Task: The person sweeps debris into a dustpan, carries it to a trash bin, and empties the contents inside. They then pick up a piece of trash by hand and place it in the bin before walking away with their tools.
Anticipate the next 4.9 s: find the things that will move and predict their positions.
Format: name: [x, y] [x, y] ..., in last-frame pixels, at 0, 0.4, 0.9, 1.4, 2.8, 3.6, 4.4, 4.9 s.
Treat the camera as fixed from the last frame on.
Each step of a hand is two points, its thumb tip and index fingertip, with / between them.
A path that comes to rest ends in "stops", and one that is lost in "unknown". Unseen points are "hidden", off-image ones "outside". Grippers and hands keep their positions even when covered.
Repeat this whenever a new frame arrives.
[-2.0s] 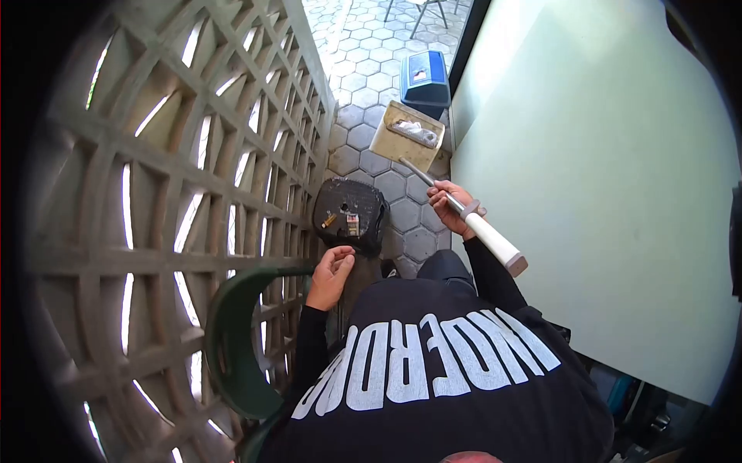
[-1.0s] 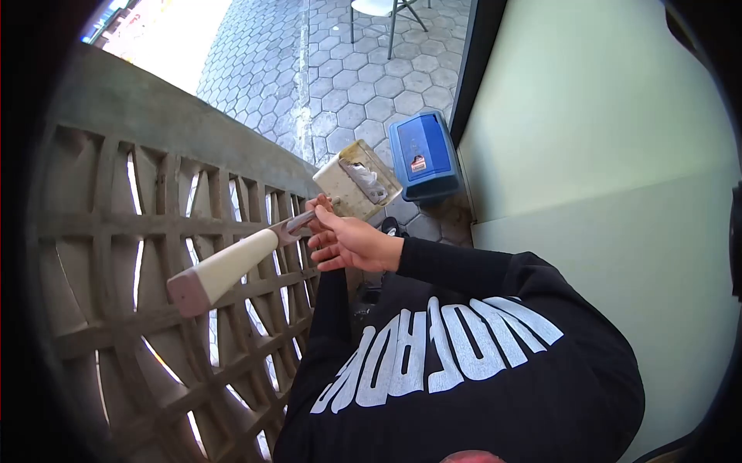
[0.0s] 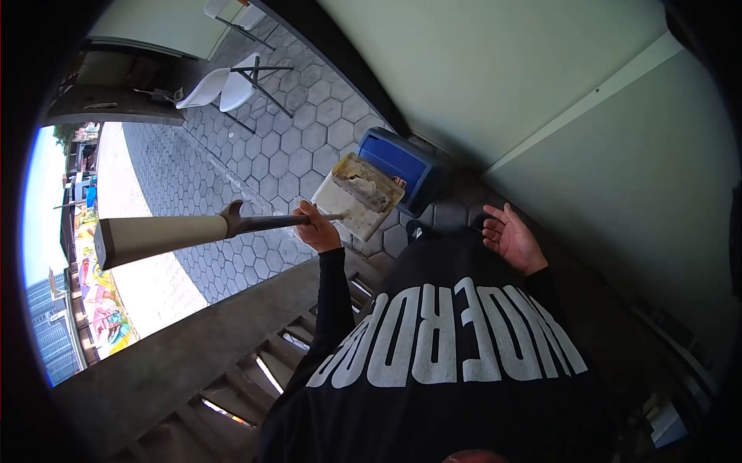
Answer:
long-handled cream dustpan: [355, 206] [356, 209] [354, 216] [344, 203] [360, 189] [350, 182] [381, 171] [375, 174]
translucent plastic wrapper: [370, 191] [376, 185] [379, 191] [373, 180] [385, 170] [381, 165] [402, 148] [401, 155]
left hand: [305, 203]/[315, 212] [403, 216]/[396, 221] [469, 245]/[470, 240] [360, 211]/[329, 217] [367, 209]/[345, 204] [354, 196]/[334, 194] [391, 202]/[367, 195] [386, 228]/[386, 226]
right hand: [510, 205]/[488, 210] [540, 192]/[496, 208] [579, 287]/[570, 260] [572, 252]/[574, 241] [470, 236]/[477, 228] [437, 221]/[451, 233] [427, 215]/[442, 216] [417, 213]/[431, 216]

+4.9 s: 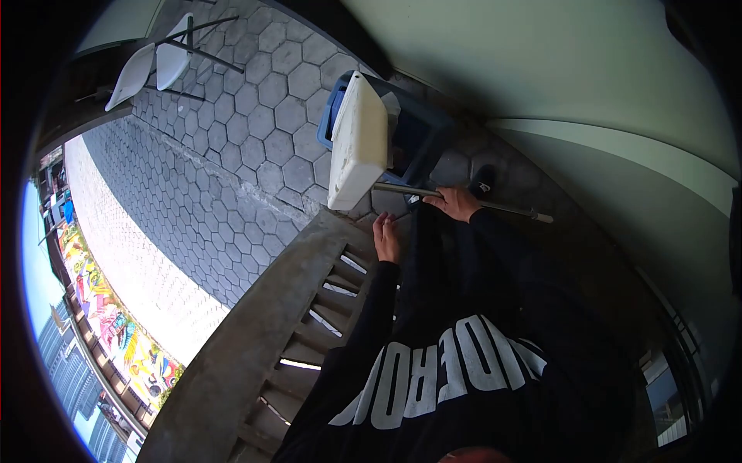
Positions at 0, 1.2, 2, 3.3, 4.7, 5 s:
long-handled cream dustpan: [358, 145] [346, 138] [322, 136] [312, 119] [471, 145] [496, 172]
blue trash bin swing lid: [340, 106] [339, 118] [405, 132] [375, 137] [394, 112] [388, 119]
translucent plastic wrapper: [391, 108] hidden [399, 123] [367, 150] [373, 131] hidden
left hand: [382, 217]/[380, 211] [395, 153]/[401, 153] [393, 142]/[395, 141] [394, 164]/[381, 157] [381, 135]/[387, 136] [376, 144]/[391, 143]
right hand: [425, 199]/[442, 197] [409, 190]/[446, 194] [394, 173]/[437, 183] [391, 177]/[412, 212] [558, 262]/[540, 304] [564, 269]/[552, 304]

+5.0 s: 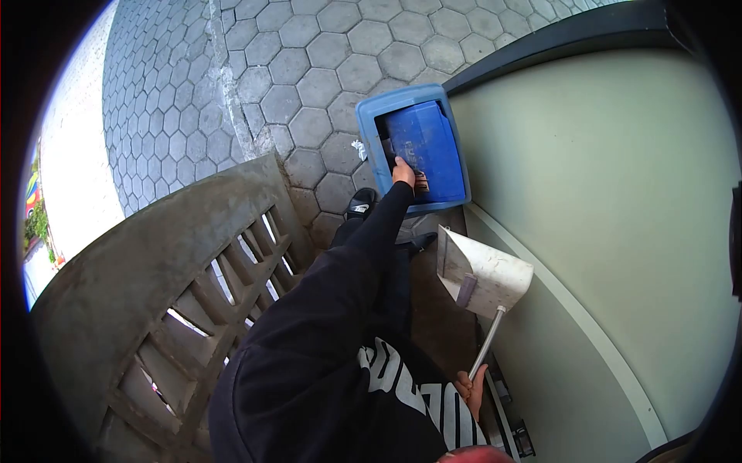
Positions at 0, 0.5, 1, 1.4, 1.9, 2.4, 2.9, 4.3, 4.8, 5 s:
long-handled cream dustpan: [483, 274] [505, 318] [486, 408] [461, 417] [475, 413] [484, 417] [478, 436] outside stops
left hand: [394, 159]/[401, 165] [448, 361]/[456, 342] [425, 452]/[442, 437] [461, 461]/[466, 449] outside outside outside/[478, 455] outside outside outside
right hand: [487, 368]/[470, 388] [478, 366]/[465, 376] [475, 402]/[473, 398] [461, 408]/[458, 407] [452, 420]/[451, 419] [458, 429]/[461, 423] [459, 443]/[460, 442] outside/[459, 462] outside outside

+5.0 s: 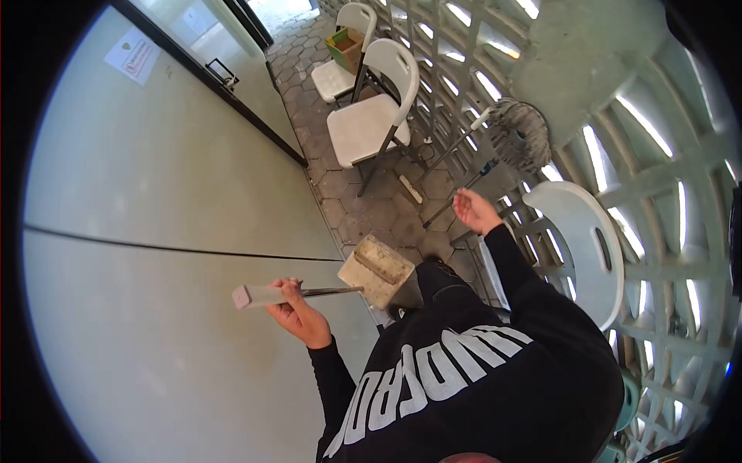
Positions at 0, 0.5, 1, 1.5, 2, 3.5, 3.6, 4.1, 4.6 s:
long-handled cream dustpan: [376, 272] [317, 181] [301, 273] [418, 427] outside hidden hidden hidden outside
white broom with metal shaft: [444, 156] [449, 161] [400, 161] [360, 237] [383, 348] outside outside outside outside
left hand: [286, 290]/[284, 284] [274, 257]/[286, 266] [309, 319]/[329, 325] outside/[443, 458] outside unknown
right hand: [464, 190]/[459, 193] [462, 115]/[464, 124] [376, 160]/[384, 163] [345, 255]/[352, 255] [383, 392]/[385, 389] outside outside outside outside

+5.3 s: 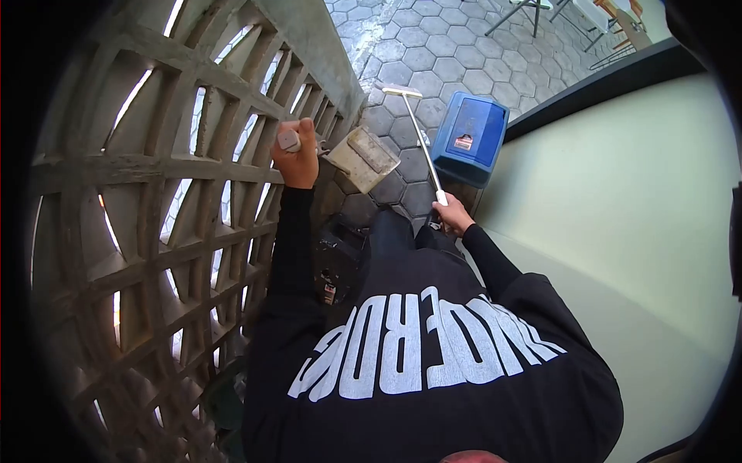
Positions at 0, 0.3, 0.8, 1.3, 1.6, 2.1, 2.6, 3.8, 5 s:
long-handled cream dustpan: [362, 160] [352, 131] [336, 121] [330, 129] [332, 131] [337, 129] [336, 128] [342, 132] [348, 133]
white broom with metal shaft: [423, 147] [383, 74] [322, 51] [284, 68] [298, 89] [324, 59] [317, 69] [336, 63] [366, 91]
crumpled white paper scrap: [423, 139] [423, 139] [423, 139] [394, 152] [383, 155] [374, 159] stops
left hand: [307, 122]/[308, 135] [329, 114]/[329, 119] [335, 121]/[330, 129] [322, 120]/[319, 128] [320, 122]/[318, 132] [324, 118]/[319, 127] [317, 116]/[314, 127] [315, 123]/[313, 132] [315, 124]/[314, 132]
right hand: [434, 200]/[437, 197] [421, 161]/[431, 154] [428, 156]/[430, 158] [423, 162]/[420, 162] [417, 169]/[414, 175] [422, 142]/[423, 144] [417, 155]/[419, 159] [434, 159]/[433, 162] [426, 176]/[424, 179]

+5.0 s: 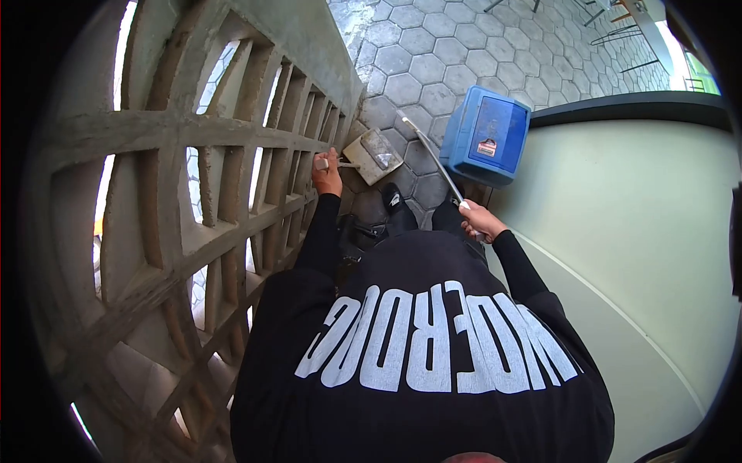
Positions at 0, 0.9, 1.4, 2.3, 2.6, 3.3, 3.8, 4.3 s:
long-handled cream dustpan: [372, 157] [377, 161] [420, 168] [438, 248] [448, 288] [485, 280] [515, 284] [618, 383]
white broom with metal shaft: [444, 174] [470, 176] [518, 236] [633, 386] [649, 383] stops
crumpled white paper scrap: [384, 159] [389, 162] [431, 178] [451, 257] [461, 293] [492, 284] [521, 289] [615, 384]
left hand: [333, 151]/[331, 158] [318, 151]/[326, 161] [247, 136]/[256, 163] [244, 285]/[269, 297] [251, 332]/[272, 333] [296, 331]/[312, 335] [319, 395]/[335, 378] outside/[568, 455]
right hand: [464, 205]/[461, 206] [481, 219]/[478, 209] [509, 245]/[502, 250] [588, 201]/[582, 197] [586, 210]/[576, 195] [556, 220]/[553, 218] [540, 228]/[532, 224] [537, 244]/[523, 230]

